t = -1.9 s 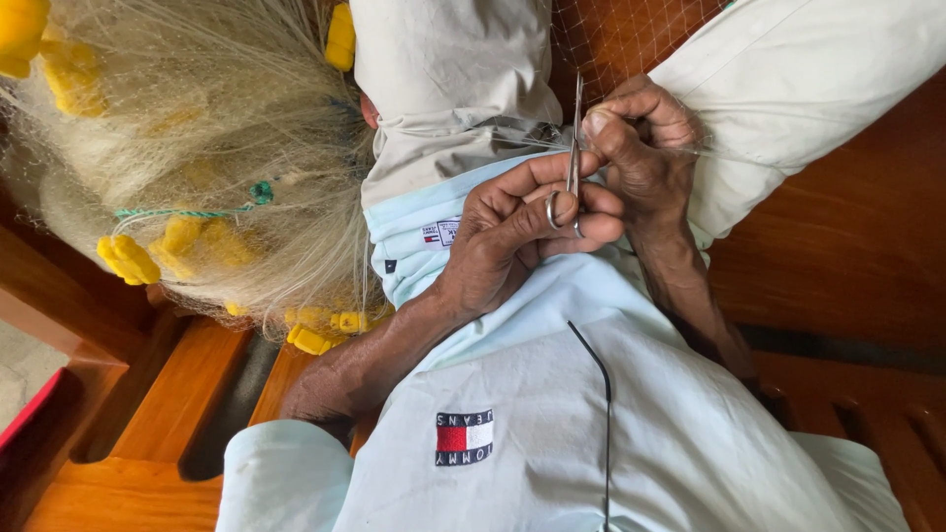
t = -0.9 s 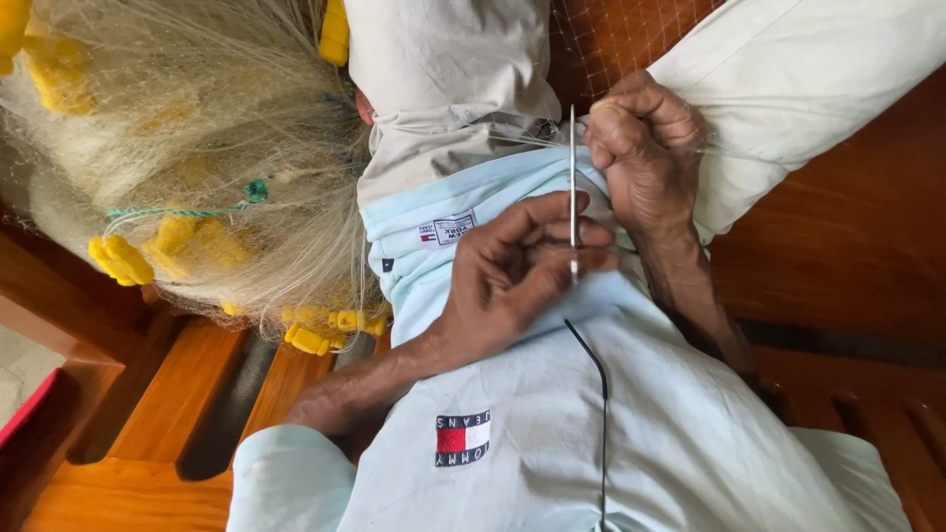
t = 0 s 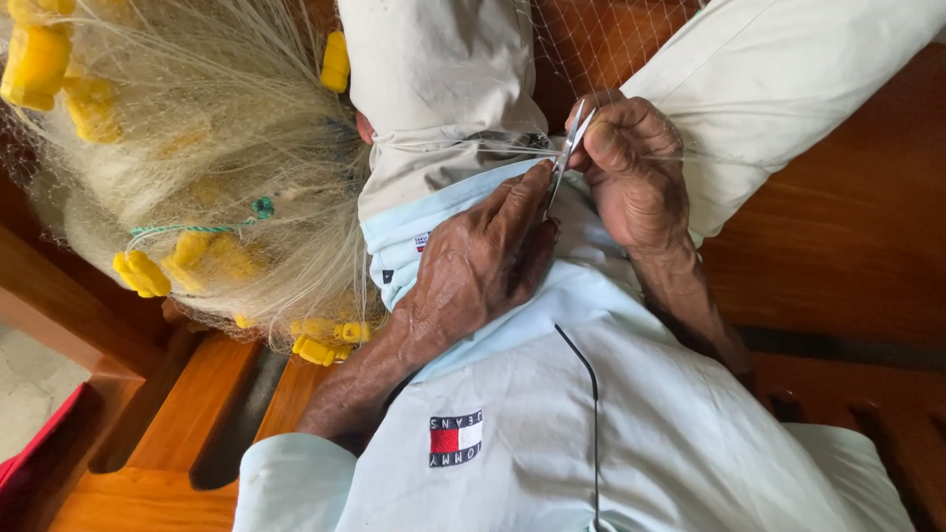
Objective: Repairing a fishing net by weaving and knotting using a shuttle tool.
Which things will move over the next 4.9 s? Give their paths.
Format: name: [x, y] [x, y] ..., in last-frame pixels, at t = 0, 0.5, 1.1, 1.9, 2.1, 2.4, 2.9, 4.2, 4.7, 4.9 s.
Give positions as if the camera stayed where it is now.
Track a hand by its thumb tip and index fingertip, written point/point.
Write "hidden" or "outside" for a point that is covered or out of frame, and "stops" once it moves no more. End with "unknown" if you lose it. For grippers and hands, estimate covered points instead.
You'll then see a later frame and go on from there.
small steel scissors: [559, 170] [557, 169] [510, 107] [553, 26] [553, 31] [503, 52] [581, 191] [586, 185] [561, 184] [542, 197]
clear nylon fishing net: [594, 112] [589, 117] [580, 126] [594, 100] [592, 101] [582, 124] [577, 125] [576, 132] [599, 122] [607, 130]
left hand: [546, 231]/[551, 163] [537, 237]/[544, 161] [539, 146]/[510, 95] [574, 62]/[557, 25] [574, 65]/[557, 28] [534, 95]/[518, 49] [563, 227]/[601, 205] [575, 223]/[603, 194] [560, 254]/[580, 204] [536, 264]/[556, 211]
right hand: [595, 136]/[594, 134] [595, 138]/[589, 139] [596, 135]/[589, 131] [674, 103]/[604, 90] [608, 117]/[590, 115] [576, 147]/[575, 145] [569, 131]/[562, 141] [578, 137]/[568, 141] [613, 141]/[597, 113] [663, 109]/[610, 113]

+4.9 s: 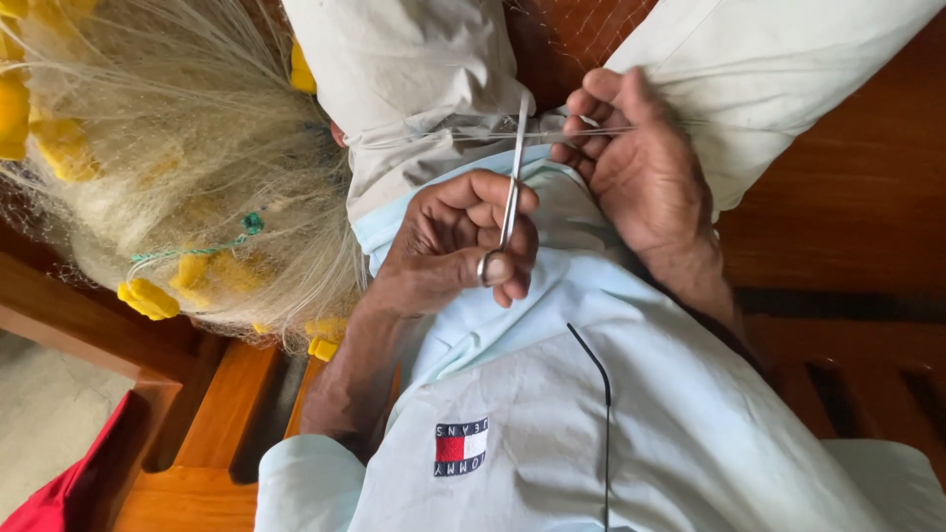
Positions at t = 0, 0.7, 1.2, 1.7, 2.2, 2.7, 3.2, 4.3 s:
small steel scissors: [513, 192] [579, 176] [579, 166] [579, 166] [595, 184] [491, 147] [521, 143] [572, 108]
clear nylon fishing net: [588, 103] [599, 95] [602, 91] [600, 89] [598, 93] [601, 136] [589, 154] [619, 146]
left hand: [510, 266]/[531, 204] [552, 226]/[595, 192] [556, 216]/[598, 181] [561, 219]/[595, 180] [566, 252]/[606, 208] [505, 215]/[512, 167] [553, 201]/[536, 158] [595, 164]/[566, 107]
right hand: [648, 75]/[593, 83] [620, 88]/[592, 104] [614, 91]/[588, 101] [613, 86]/[587, 100] [612, 92]/[591, 104] [633, 149]/[618, 144] [612, 179]/[590, 168] [667, 138]/[670, 113]

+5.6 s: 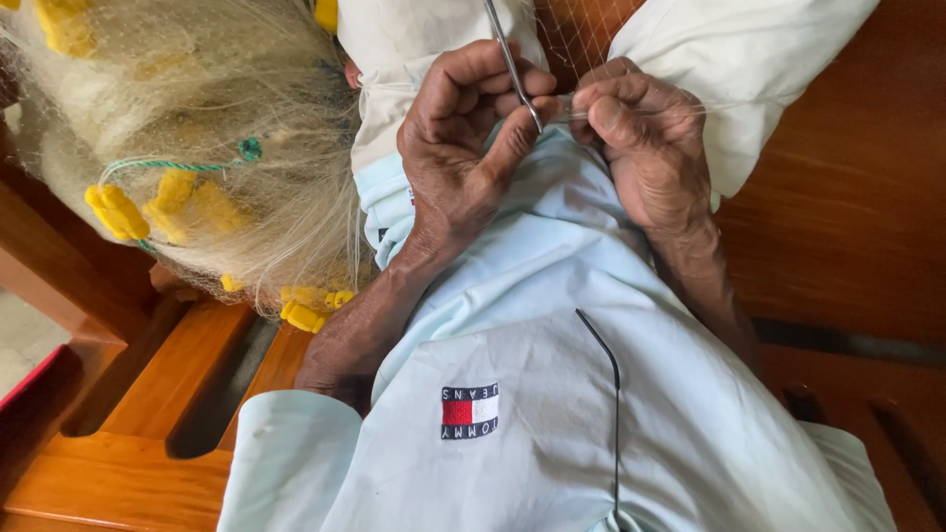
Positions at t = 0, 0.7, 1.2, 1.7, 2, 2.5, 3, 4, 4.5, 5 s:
small steel scissors: [508, 56] [496, 64] [490, 45] [464, 37] [499, 120] [507, 159] [508, 153] [507, 147] [445, 64] [539, 27]
clear nylon fishing net: [576, 100] [569, 98] [553, 86] [568, 66] [579, 60] [567, 74] [558, 83] [558, 84] [584, 99] [580, 84]
left hand: [541, 114]/[507, 58] [521, 102]/[491, 45] [511, 76]/[482, 32] [484, 62]/[455, 30] [479, 198]/[485, 147] [494, 225]/[494, 147] [485, 213]/[492, 144] [459, 203]/[489, 143] [478, 117]/[452, 72] [565, 72]/[544, 33]
right hand: [598, 110]/[582, 105] [593, 90]/[572, 94] [566, 91]/[560, 99] [573, 75]/[565, 93] [578, 71]/[574, 89] [578, 90]/[572, 103] [564, 98]/[558, 101] [562, 96]/[561, 109] [619, 77]/[605, 98] [609, 75]/[602, 94]

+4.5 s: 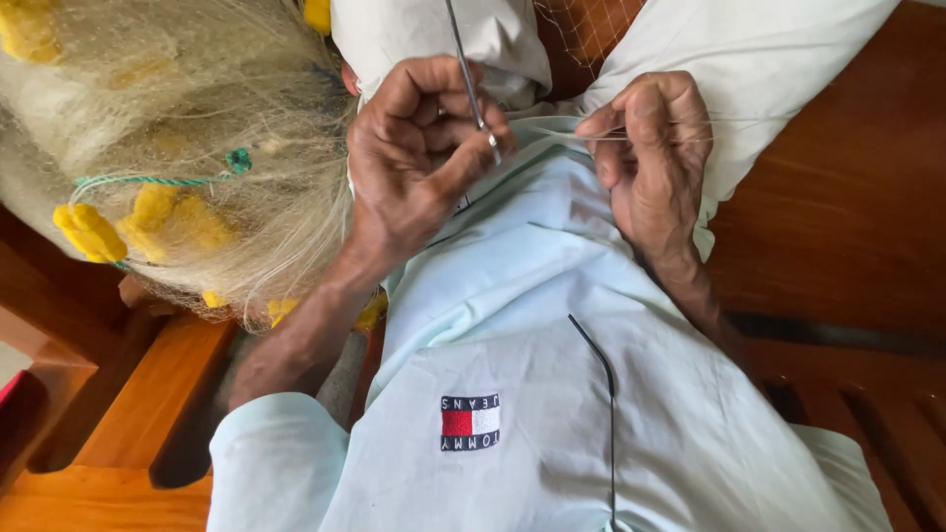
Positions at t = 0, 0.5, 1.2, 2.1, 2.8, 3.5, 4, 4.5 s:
small steel scissors: [469, 81] [569, 46] [565, 58] [553, 28] [547, 38] [497, 61] [490, 73] [476, 80]
clear nylon fishing net: [603, 115] [606, 103] [587, 106] [599, 102] [585, 103] [546, 114] [535, 112] [516, 110]
left hand: [501, 135]/[476, 89] [593, 91]/[575, 52] [571, 97]/[573, 59] [570, 95]/[556, 13] [561, 113]/[555, 45] [532, 134]/[494, 77] [519, 140]/[483, 90] [504, 143]/[467, 84]
right hand: [643, 96]/[623, 113] [635, 95]/[621, 110] [616, 99]/[610, 111] [648, 101]/[637, 131] [638, 91]/[625, 120] [554, 104]/[547, 122] [533, 118]/[533, 127] [510, 117]/[512, 119]

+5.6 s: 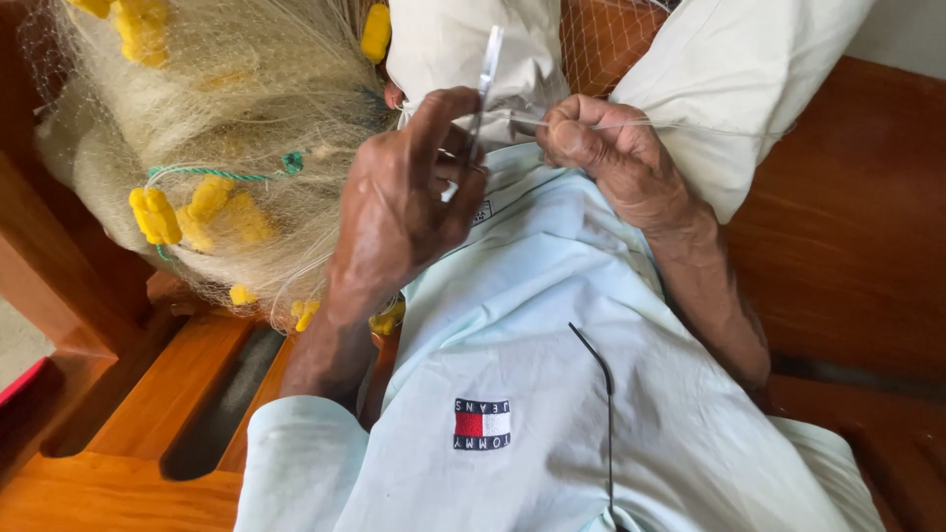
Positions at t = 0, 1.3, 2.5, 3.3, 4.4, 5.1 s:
small steel scissors: [480, 106] [510, 170] [504, 162] [438, 87] [445, 69] [451, 69]
clear nylon fishing net: [559, 118] [557, 116] [558, 109] [565, 126] [604, 137] [613, 128]
left hand: [477, 172]/[481, 112] [461, 203]/[494, 148] [450, 206]/[486, 140] [436, 144]/[457, 84] [455, 133]/[459, 76] [469, 131]/[464, 78]
right hand: [563, 131]/[557, 146] [562, 134]/[565, 148] [560, 120]/[563, 135] [603, 131]/[577, 154] [638, 147]/[569, 174] [636, 127]/[587, 127]

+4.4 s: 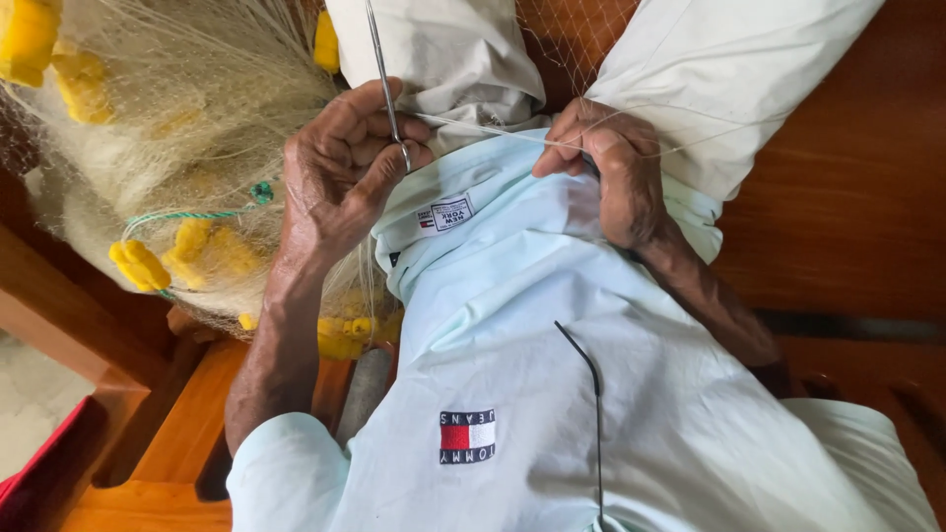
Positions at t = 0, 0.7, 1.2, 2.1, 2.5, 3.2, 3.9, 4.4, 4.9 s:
small steel scissors: [384, 84] [390, 85] [504, 174] [527, 161] [525, 161] [560, 186] [558, 179] [560, 172] [558, 171]
left hand: [407, 149]/[401, 88] [419, 145]/[408, 89] [491, 214]/[499, 150] [473, 191]/[518, 146] [473, 197]/[519, 150] [558, 238]/[582, 191] [557, 229]/[583, 187] [559, 225]/[585, 184] [555, 219]/[583, 182]
right hand: [601, 136]/[539, 170] [596, 115]/[551, 118] [596, 140]/[540, 123] [588, 135]/[537, 127] [587, 133]/[534, 130] [571, 126]/[538, 138] [573, 127]/[544, 134] [554, 148]/[560, 151] [557, 135]/[551, 153]

